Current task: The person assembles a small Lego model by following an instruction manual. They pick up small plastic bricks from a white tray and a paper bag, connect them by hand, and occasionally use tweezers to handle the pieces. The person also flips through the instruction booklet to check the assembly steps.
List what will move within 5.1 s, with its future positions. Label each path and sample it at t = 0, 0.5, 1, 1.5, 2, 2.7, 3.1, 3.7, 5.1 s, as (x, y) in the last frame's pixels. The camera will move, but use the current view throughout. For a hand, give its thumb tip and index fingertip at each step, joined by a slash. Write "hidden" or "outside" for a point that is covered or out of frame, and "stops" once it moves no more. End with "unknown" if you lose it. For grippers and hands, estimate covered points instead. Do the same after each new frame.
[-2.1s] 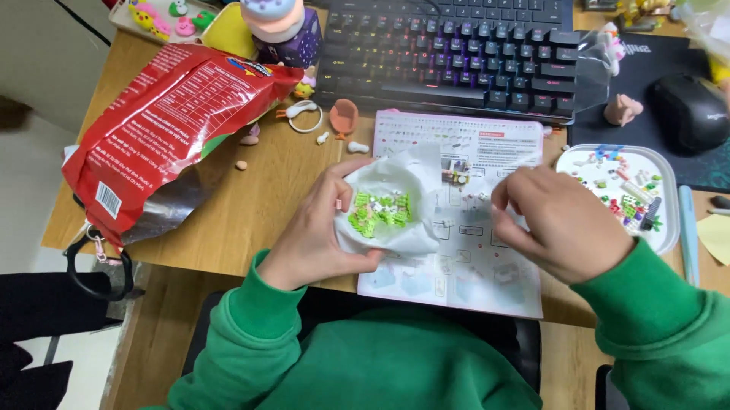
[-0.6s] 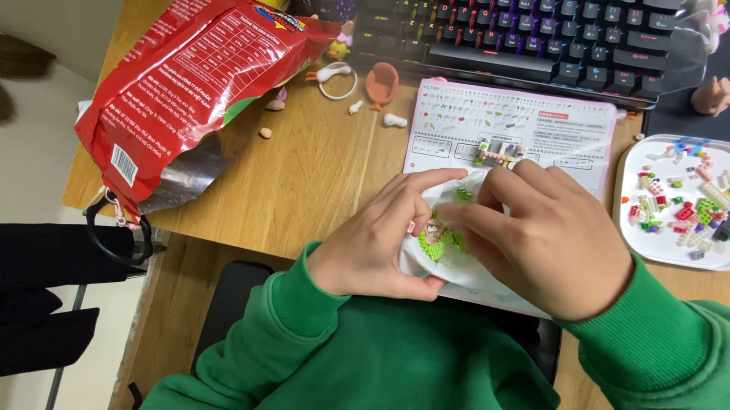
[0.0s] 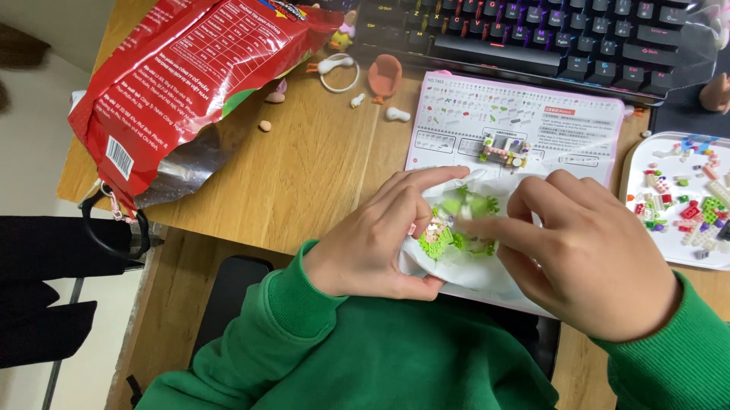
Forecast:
tissue-lined cup of green bricks: (461, 230) (462, 230) (459, 227) (461, 228) (460, 228) (463, 227) (465, 226) (462, 212) (432, 198)
left hand: (437, 282)/(452, 195) (436, 280)/(414, 235) (432, 277)/(412, 231) (435, 280)/(410, 236) (438, 280)/(429, 224) (437, 277)/(415, 232) (440, 277)/(413, 232) (454, 262)/(418, 236) (423, 244)/(385, 223)
right hand: (502, 235)/(460, 221) (501, 223)/(487, 209) (511, 230)/(486, 237) (495, 266)/(444, 256) (477, 261)/(443, 248) (529, 234)/(471, 214) (528, 231)/(468, 206) (484, 214)/(512, 220) (457, 198)/(468, 198)

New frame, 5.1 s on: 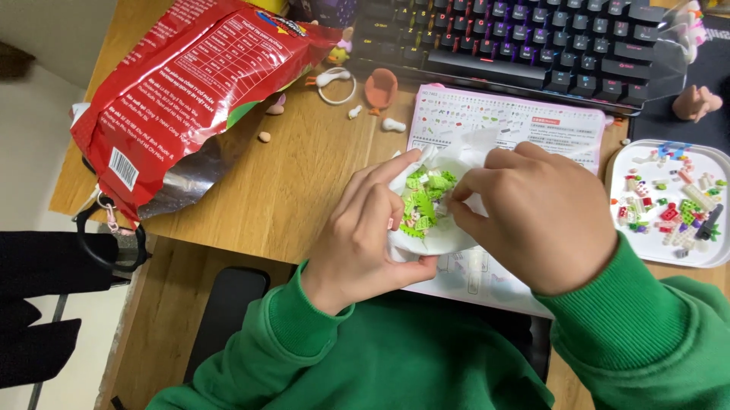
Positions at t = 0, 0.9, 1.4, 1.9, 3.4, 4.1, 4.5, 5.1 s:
tissue-lined cup of green bricks: (431, 203) (308, 182) (304, 174) (297, 169) stops
small pink plate brick: hidden hidden hidden (495, 223) (456, 195) (480, 177) (498, 202) (501, 217)
tiny pale pink brick: hidden hidden hidden hidden hidden (550, 204) (539, 227) (509, 234)
left hand: (424, 247)/(388, 227) (327, 220)/(270, 205) (325, 218)/(270, 203) (342, 196)/(335, 206) (478, 207)/(476, 183) (492, 210)/(491, 192) (507, 251)/(519, 215) (504, 263)/(509, 229)
right hand: (455, 203)/(464, 203) (527, 214)/(535, 216) (584, 227)/(582, 227) (679, 269)/(673, 264) (612, 208)/(645, 210) (543, 211)/(556, 201) (541, 237)/(540, 227) (513, 241)/(513, 230)

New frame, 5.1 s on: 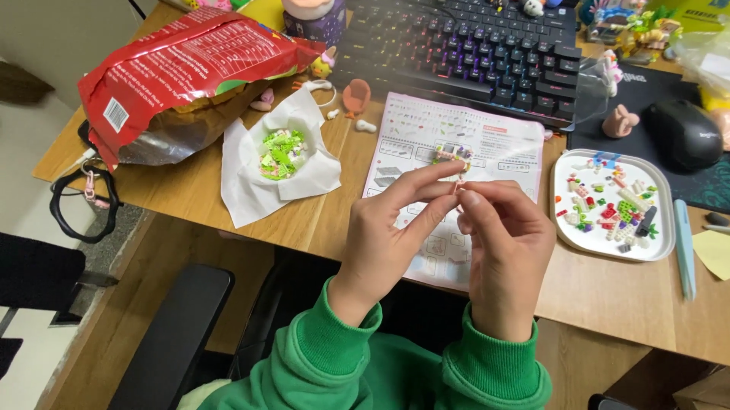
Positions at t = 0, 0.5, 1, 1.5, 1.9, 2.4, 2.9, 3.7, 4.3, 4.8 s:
small pink plate brick: (459, 186) (460, 191) (457, 197) (448, 194) (455, 202) (451, 199) (447, 200) (441, 191) stops
tiny pale pink brick: (462, 189) (464, 193) (458, 198) (449, 195) (456, 202) (453, 199) (448, 199) (443, 192) stops
left hand: (454, 202)/(457, 167) (448, 209)/(447, 181) (440, 210)/(437, 196) (440, 206)/(422, 184) (442, 216)/(432, 194) (441, 214)/(425, 190) (440, 210)/(415, 188) (434, 196)/(419, 173) (437, 198)/(440, 179) (434, 199)/(436, 183)
right hand: (465, 195)/(465, 185) (462, 198)/(465, 187) (454, 199)/(458, 196) (462, 198)/(450, 189) (455, 204)/(455, 199) (453, 202)/(450, 200) (456, 199)/(451, 194) (447, 199)/(452, 190) stops

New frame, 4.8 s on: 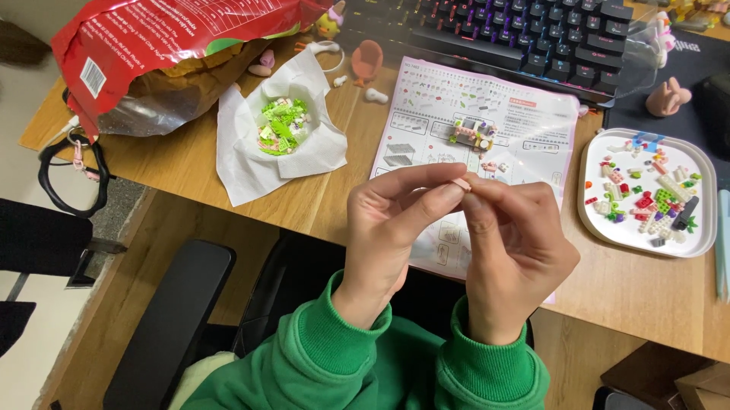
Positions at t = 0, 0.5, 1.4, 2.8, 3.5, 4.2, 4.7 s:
small pink plate brick: (462, 183) (463, 182) (473, 183) (439, 181) (439, 181) (441, 182) (459, 185)
left hand: (454, 191)/(457, 171) (456, 191)/(459, 172) (467, 196)/(465, 177) (417, 185)/(427, 152) (435, 70)/(450, 70) (421, 134)/(419, 120) (411, 132)/(428, 120)
right hand: (467, 191)/(477, 180) (471, 189)/(478, 179) (488, 189)/(484, 170) (509, 240)/(500, 214) (490, 153)/(488, 146) (452, 191)/(447, 173) (469, 190)/(472, 178)

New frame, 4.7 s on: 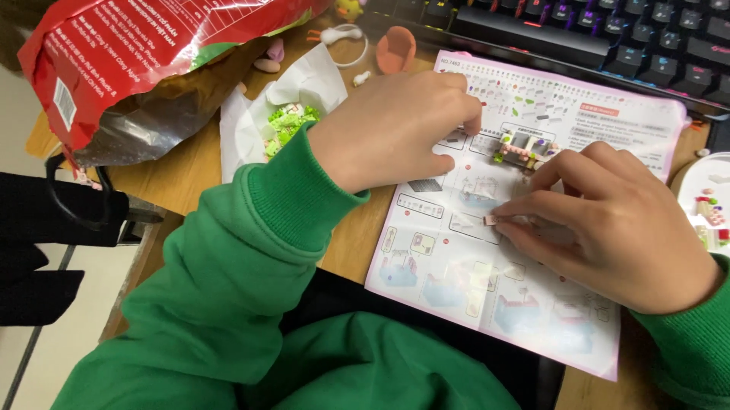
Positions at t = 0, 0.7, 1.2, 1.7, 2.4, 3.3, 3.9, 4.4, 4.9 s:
partly built brick model: (525, 151) (525, 151) (481, 153) (423, 158) (439, 191) stops
small pale pink tile: hidden hidden hidden hidden hidden hidden hidden (531, 227) (580, 222)
left hand: (435, 151)/(457, 138) (487, 176)/(507, 129) (458, 172)/(440, 141) (390, 175)/(396, 151) (412, 202)/(421, 173) (375, 202)/(395, 189) (408, 184)/(412, 166) (390, 181)/(399, 159) (423, 199)/(439, 183)
right hand: (501, 229)/(507, 213) (500, 263)/(471, 221) (496, 249)/(469, 225) (524, 261)/(507, 235) (498, 313)/(478, 279) (594, 303)/(570, 260) (560, 232)/(552, 209) (551, 240)/(536, 222) (603, 218)/(595, 207)

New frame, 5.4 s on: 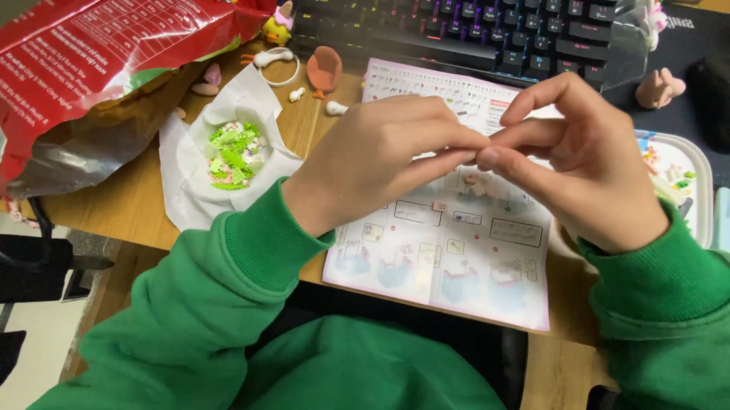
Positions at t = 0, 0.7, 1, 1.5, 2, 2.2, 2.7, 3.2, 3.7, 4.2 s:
small pale pink tile: (479, 154) (432, 121) (432, 127) (435, 131) (463, 135) (469, 138) (481, 148) (486, 148) (480, 148) (477, 148)
tiny pink brick: hidden (467, 174) (466, 173) (464, 173) (485, 144) (482, 151) (485, 148) (489, 148) (484, 146) (481, 146)
left hand: (472, 157)/(484, 148) (425, 121)/(418, 118) (428, 128)/(416, 125) (429, 133)/(417, 128) (460, 140)/(452, 129) (465, 144)/(461, 131) (470, 150)/(467, 132) stops
right hand: (488, 158)/(515, 125) (478, 174)/(479, 158) (476, 181)/(466, 165) (475, 181)/(466, 165) (490, 146)/(494, 138) (490, 155)/(493, 145) (493, 158)/(495, 147) (488, 158)/(496, 145) (490, 153)/(497, 147) (490, 152)/(496, 146)

